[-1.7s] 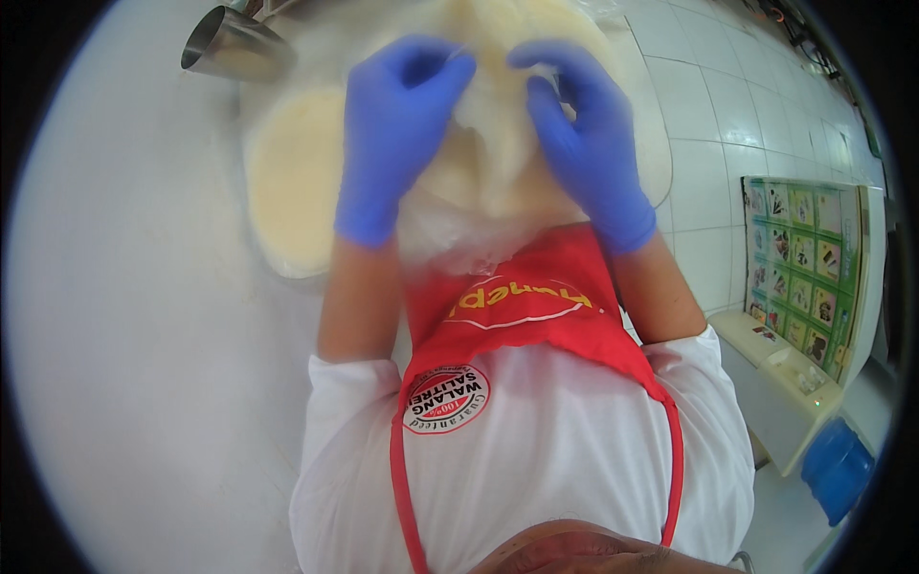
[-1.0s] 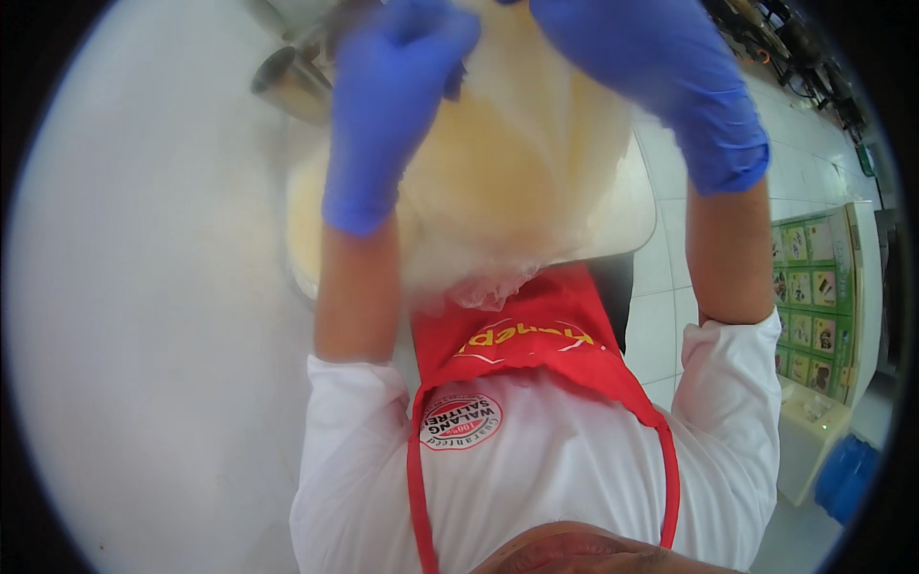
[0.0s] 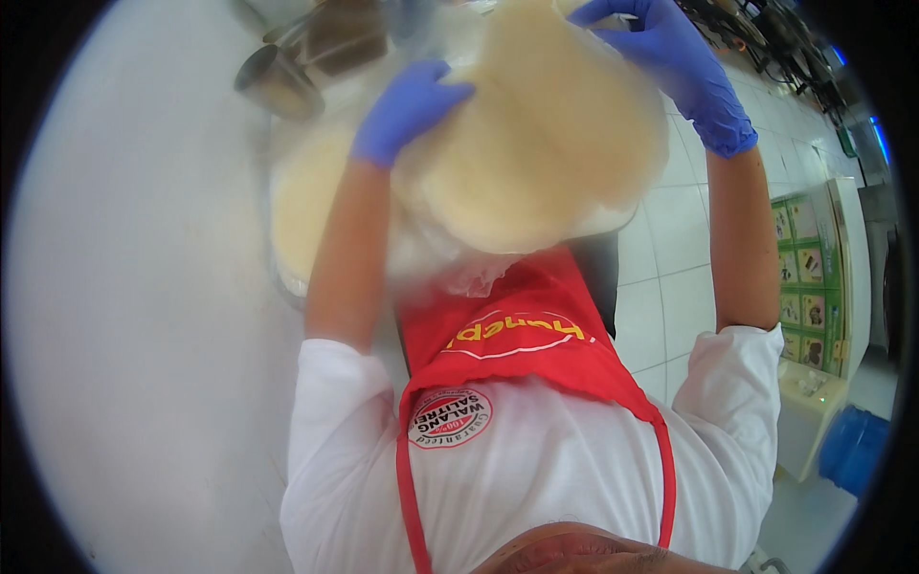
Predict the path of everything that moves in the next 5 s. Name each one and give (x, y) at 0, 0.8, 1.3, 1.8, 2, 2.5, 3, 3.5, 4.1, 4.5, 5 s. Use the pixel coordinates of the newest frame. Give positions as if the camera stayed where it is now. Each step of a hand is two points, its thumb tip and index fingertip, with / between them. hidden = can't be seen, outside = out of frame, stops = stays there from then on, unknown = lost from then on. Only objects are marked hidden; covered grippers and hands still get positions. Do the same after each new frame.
thin stack of round pale wrappers: (574, 108) (654, 97) (598, 90) (505, 89) (444, 137) hidden hidden hidden hidden hidden hidden
thin stack of round pale wrappers: (488, 179) (488, 179) (510, 161) (321, 266) (280, 341) (524, 107) (532, 106) (515, 110) stops
left hand: (467, 88)/(451, 83) (534, 135)/(493, 77) (519, 115)/(484, 74) (232, 252)/(223, 218) (200, 333)/(179, 305) (288, 60)/(304, 56) (537, 215)/(535, 164) (506, 192)/(505, 169) (514, 177)/(507, 159) (518, 179)/(508, 162) (499, 167)/(494, 155)
right hand: (596, 42)/(584, 35) (702, 32)/(688, 21) unknown

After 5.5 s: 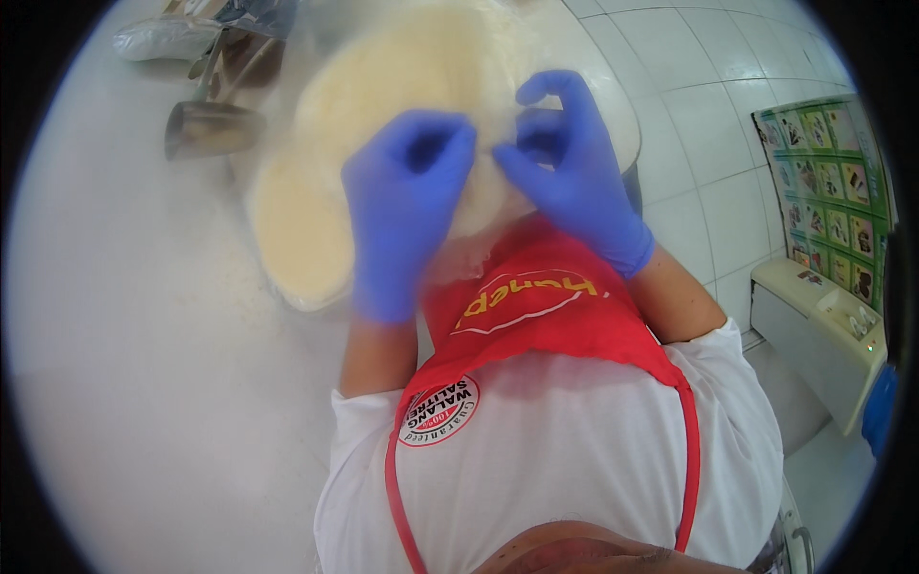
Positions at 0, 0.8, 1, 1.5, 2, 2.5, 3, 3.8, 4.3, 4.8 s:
thin stack of round pale wrappers: (416, 98) (414, 81) (416, 88) (417, 113) (429, 109) (449, 134) (456, 136) (469, 137) (427, 183) (414, 139)
left hand: (465, 135)/(454, 126) (451, 126)/(450, 122) (460, 137)/(455, 116) (456, 177)/(460, 147) (451, 178)/(454, 144) (443, 166)/(445, 132) (446, 164)/(446, 124) (425, 159)/(428, 116) (407, 114)/(386, 75) (441, 201)/(457, 196)
right hand: (505, 152)/(523, 99) (494, 130)/(519, 72) (496, 135)/(522, 76) (497, 168)/(494, 116) (497, 172)/(488, 141) (493, 169)/(486, 122) (500, 160)/(493, 122) (522, 166)/(527, 108) (444, 151)/(379, 47) (428, 160)/(423, 148)

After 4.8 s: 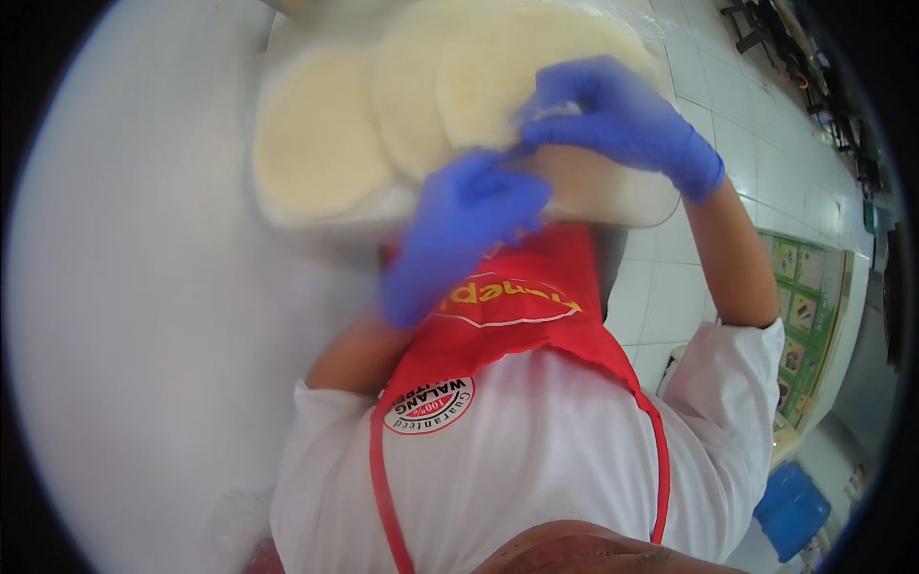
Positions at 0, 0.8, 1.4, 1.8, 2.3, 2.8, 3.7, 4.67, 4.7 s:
thin stack of round pale wrappers: (524, 108) (516, 121) (524, 130) (530, 131) (527, 126) (525, 128) (542, 113) (537, 121) (538, 122)
single translucent round wrapper: (538, 122) (509, 103) (513, 110) (519, 125) (526, 111) (525, 113) (539, 97) stops
left hand: (520, 178)/(526, 180) (503, 174)/(486, 197) (478, 141)/(451, 141) (463, 118)/(438, 102) (456, 105)/(436, 97) (446, 83)/(413, 47) (483, 47)/(448, 4) (519, 31)/(507, 22) (511, 28)/(499, 21)
right hand: (531, 134)/(524, 120) (527, 95)/(516, 69) (558, 87)/(560, 62) (523, 118)/(536, 74) (523, 78)/(529, 54) (548, 62)/(555, 47) (563, 74)/(575, 75) (605, 89)/(577, 54) (610, 93)/(582, 59)

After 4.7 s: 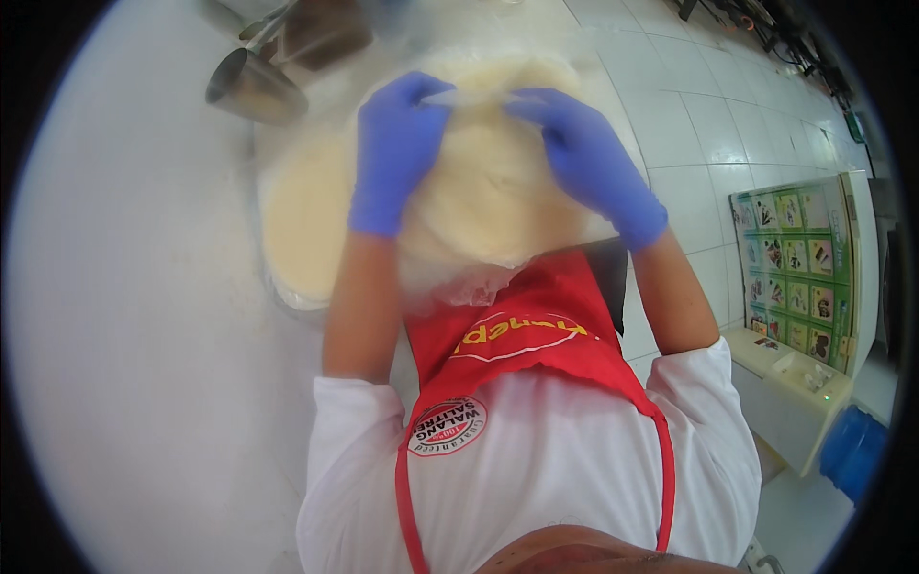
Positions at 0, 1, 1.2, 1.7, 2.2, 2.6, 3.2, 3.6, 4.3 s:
thin stack of round pale wrappers: (495, 172) (510, 171) (505, 166) (492, 153) (492, 153) (492, 153) (492, 153) (492, 153) (523, 177)
single translucent round wrapper: (491, 155) (595, 184) (615, 203) (581, 309) (280, 328) (311, 233) (300, 214) (276, 217) (335, 214)
left hand: (451, 98)/(442, 93) (509, 122)/(530, 93) unknown
right hand: (547, 125)/(514, 105) (631, 247)/(630, 186) (661, 264)/(665, 205) (668, 305)/(612, 324) (352, 254)/(292, 280) (342, 135)/(309, 145) (358, 104)/(358, 92) (394, 100)/(403, 93) (476, 141)/(447, 127)

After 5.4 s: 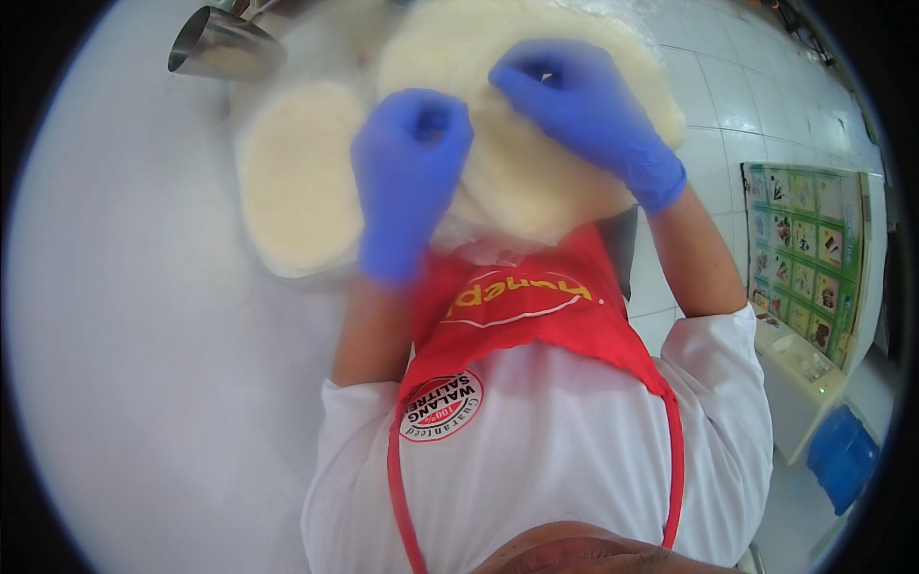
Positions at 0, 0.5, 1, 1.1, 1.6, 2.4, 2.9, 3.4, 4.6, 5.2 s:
thin stack of round pale wrappers: (553, 143) (554, 144) (530, 124) (523, 123) (542, 124) (563, 105) (535, 114) (553, 136) (548, 130) (531, 120)
single translucent round wrapper: (546, 136) (561, 108) (562, 121) (568, 130) (578, 132) (654, 144) (605, 137) (606, 141) (607, 140) (607, 131)
left hand: (461, 113)/(448, 110) (464, 72)/(443, 46) (471, 60)/(460, 47) (469, 63)/(463, 47) (555, 46)/(574, 33) (484, 17)/outside (520, 29)/outside (593, 53)/(569, 25) (608, 44)/(571, 20) (540, 16)/(507, 6)
right hand: (494, 82)/(505, 81) (530, 108)/(530, 95) (587, 136)/(593, 139) (609, 150)/(616, 153) (602, 123)/(601, 85) (716, 212)/(716, 132) (670, 129)/(665, 102) (635, 89)/(648, 67) (614, 65)/(623, 64) (665, 89)/(647, 72)

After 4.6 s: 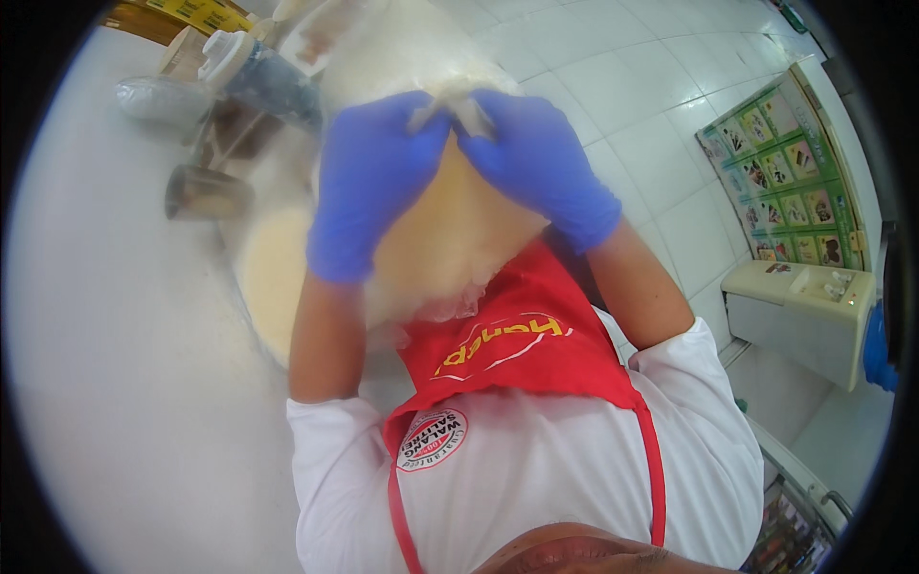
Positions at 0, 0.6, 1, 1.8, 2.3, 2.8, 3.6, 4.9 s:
thin stack of round pale wrappers: (445, 201) (439, 197) (428, 182) (381, 239) (381, 239) (381, 239) (369, 204) (413, 217)
single translucent round wrapper: (467, 194) (474, 185) (572, 162) (333, 365) (249, 350) (293, 289) (264, 302) (264, 302)
left hand: (445, 115)/(420, 108) (403, 114)/(386, 113) (373, 106)/(369, 105) (369, 339)/(350, 268) (212, 346)/(216, 340) (240, 274)/(234, 270) (357, 257)/(338, 221) (314, 264)/(323, 252)
right hand: (460, 128)/(473, 120) (512, 121)/(505, 111) (642, 130)/(631, 124) (358, 338)/(335, 297) (246, 302)/(249, 274) (292, 225)/(273, 205) (390, 149)/(382, 138) (587, 61)/(547, 38)

